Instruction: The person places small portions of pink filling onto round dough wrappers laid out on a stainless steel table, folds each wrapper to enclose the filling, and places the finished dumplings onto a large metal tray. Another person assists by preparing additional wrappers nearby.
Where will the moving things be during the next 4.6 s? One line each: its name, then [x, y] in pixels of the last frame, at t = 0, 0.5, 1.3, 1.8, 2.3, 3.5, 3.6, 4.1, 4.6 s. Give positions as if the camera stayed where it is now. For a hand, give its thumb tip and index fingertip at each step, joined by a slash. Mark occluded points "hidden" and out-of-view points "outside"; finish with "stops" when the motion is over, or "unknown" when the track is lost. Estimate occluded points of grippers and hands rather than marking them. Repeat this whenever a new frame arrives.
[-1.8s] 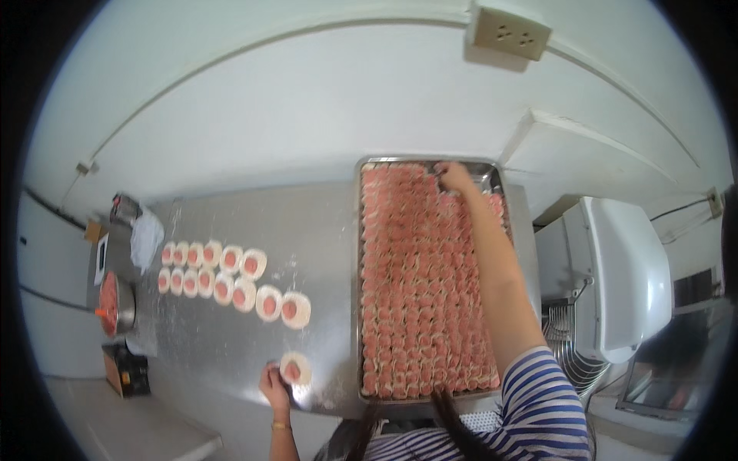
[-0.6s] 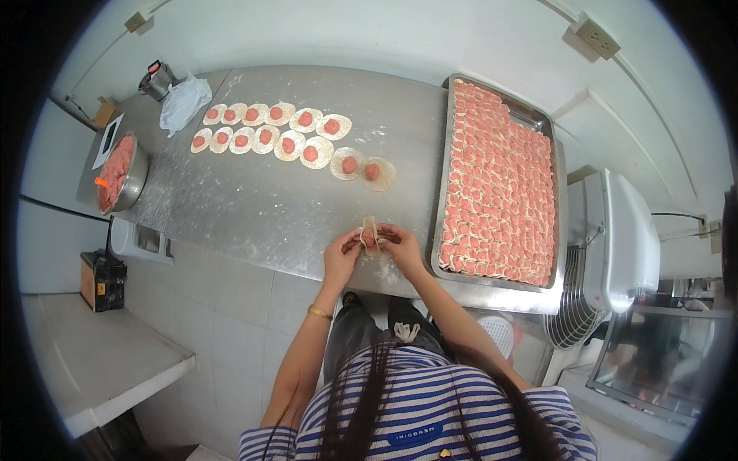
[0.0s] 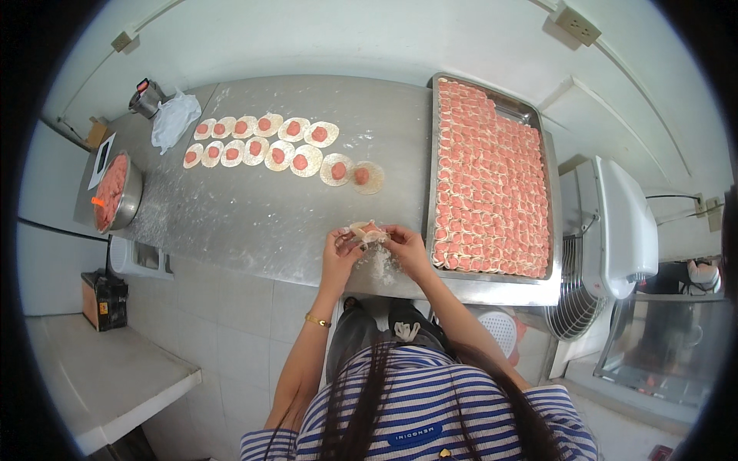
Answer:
round dumpling wrapper with pink filling: [368, 232] [377, 249] [379, 254] [377, 254] [380, 254] [376, 250] [371, 251] [494, 131] [497, 104]
left hand: [360, 242]/[353, 236] [368, 258]/[364, 250] [380, 260]/[371, 252] [381, 262]/[373, 254] [378, 260]/[375, 247] [370, 257]/[368, 245] [368, 258]/[367, 246] [345, 253]/[342, 244] [337, 260]/[332, 255]
right hand: [381, 243]/[378, 231] [388, 255]/[383, 238] [391, 254]/[384, 245] [386, 255]/[385, 244] [389, 257]/[384, 246] [386, 255]/[377, 241] [381, 257]/[375, 246] [494, 139]/[497, 125] [495, 106]/[499, 102]

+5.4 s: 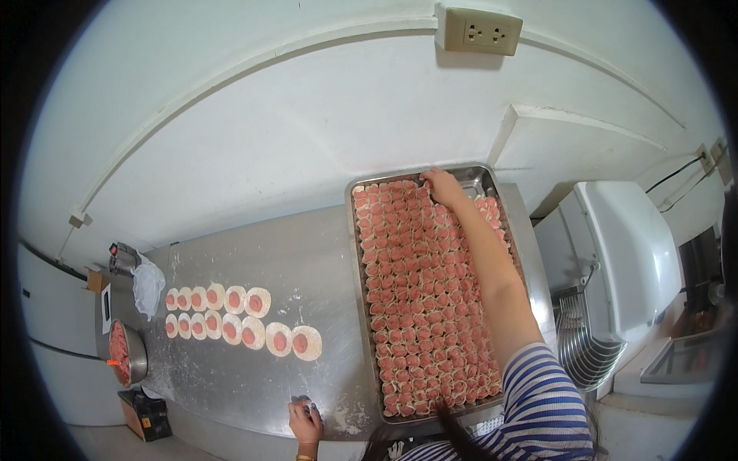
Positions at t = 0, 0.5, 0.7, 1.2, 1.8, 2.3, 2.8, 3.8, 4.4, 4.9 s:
round dumpling wrapper with pink filling: [257, 302] [257, 302] [257, 302] [257, 302] [257, 302] [257, 302] [257, 302] [267, 307] [313, 406] [332, 402]
left hand: [312, 409]/[306, 405] [311, 409]/[306, 405] [312, 409]/[306, 406] [312, 409]/[305, 405] [311, 410]/[305, 406] [312, 408]/[305, 405] [316, 408]/[311, 403] [325, 408]/[321, 401] [305, 388]/[318, 384] [327, 395]/[329, 384]
right hand: [431, 186]/[423, 178] [436, 182]/[431, 170] [435, 184]/[435, 173] [433, 185]/[432, 179] [423, 179]/[424, 183] [420, 169]/[419, 179] [424, 167]/[424, 183] [275, 297]/[276, 293] [328, 383]/[325, 378] [356, 396]/[354, 384]

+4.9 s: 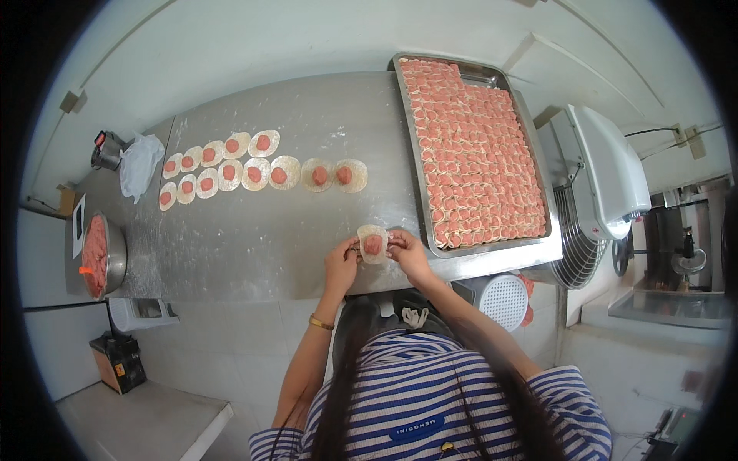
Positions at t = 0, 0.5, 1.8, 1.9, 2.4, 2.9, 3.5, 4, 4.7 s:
round dumpling wrapper with pink filling: [372, 244] [375, 240] [379, 225] [381, 226] [382, 246] [384, 247] [390, 250] stops
left hand: [354, 250]/[356, 238] [363, 246]/[363, 239] [365, 234]/[364, 231] [365, 234]/[365, 228] [373, 257]/[372, 244] [382, 257]/[374, 243] [386, 258]/[380, 245] stops

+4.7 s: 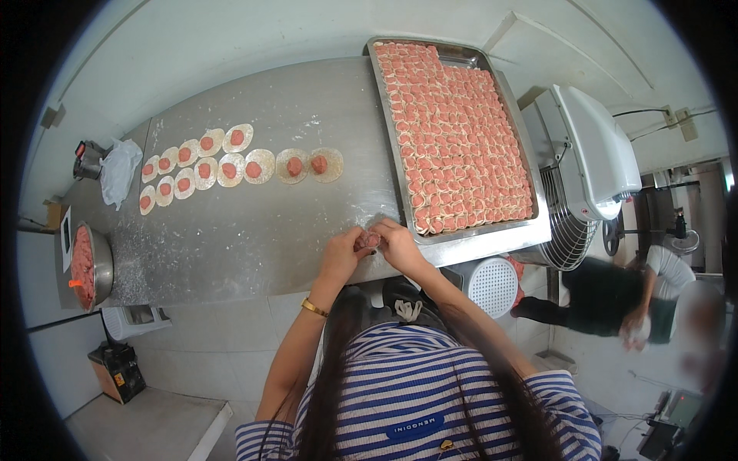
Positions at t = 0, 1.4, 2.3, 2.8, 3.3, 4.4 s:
round dumpling wrapper with pink filling: [370, 240] [465, 61] [427, 61] stops
left hand: [370, 249]/[362, 239] [322, 256]/[315, 248] [320, 262]/[312, 255] [321, 262]/[313, 255] [322, 263]/[315, 255] [325, 262]/[319, 254]
right hand: [381, 243]/[371, 227] [462, 63]/[461, 54] [416, 54]/[422, 61] [415, 54]/[420, 61] [427, 57]/[427, 60] [430, 59]/[429, 60]

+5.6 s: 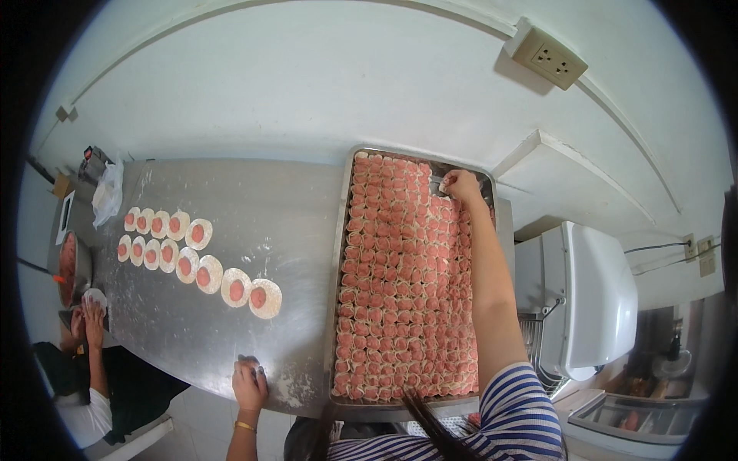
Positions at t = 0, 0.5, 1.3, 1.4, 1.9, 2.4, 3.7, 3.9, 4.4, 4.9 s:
round dumpling wrapper with pink filling: [445, 184] [437, 184] [426, 182] stops
round dumpling wrapper with pink filling: [198, 234] [198, 234] [198, 234] [198, 234] [198, 234] [201, 235] [267, 364] [268, 367] [271, 369] [279, 379]
left hand: [258, 372]/[254, 366] [259, 371]/[253, 366] [260, 372]/[255, 365] [259, 364]/[253, 357] [245, 334]/[240, 328] [207, 385]/[204, 377] [265, 362]/[266, 350] [266, 361]/[266, 355] [270, 368]/[267, 362] [287, 375]/[281, 365]
right hand: [446, 187]/[445, 182] [443, 188]/[435, 182] [431, 175]/[426, 162] [392, 201]/[386, 192] [258, 249]/[260, 239] [209, 231]/[215, 226] [285, 362]/[285, 352] [286, 361]/[285, 353] [294, 364]/[292, 351] [300, 372]/[292, 359]

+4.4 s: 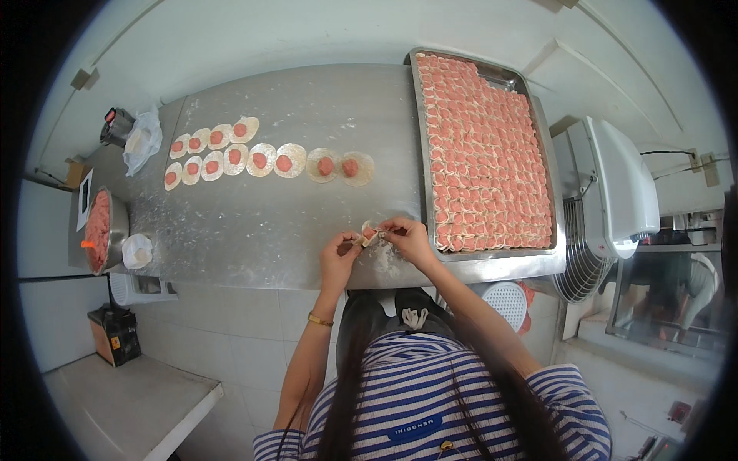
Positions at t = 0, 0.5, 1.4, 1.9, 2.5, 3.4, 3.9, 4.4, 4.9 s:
round dumpling wrapper with pink filling: [371, 234] [378, 246] [382, 248] [383, 246] [377, 243] [491, 75] [482, 73] [476, 78] [487, 74]
left hand: [360, 246]/[356, 240] [376, 254]/[369, 244] [379, 255]/[373, 245] [383, 254]/[377, 246] [373, 253]/[366, 243] [332, 260]/[324, 255] [330, 261]/[322, 257] [331, 264]/[325, 258] [335, 247]/[328, 242]
right hand: [384, 239]/[380, 226] [390, 248]/[381, 233] [397, 246]/[388, 237] [394, 247]/[383, 235] [389, 246]/[381, 236] [484, 77]/[483, 73] [477, 81]/[469, 78] [475, 84]/[467, 79] [400, 128]/[395, 121]

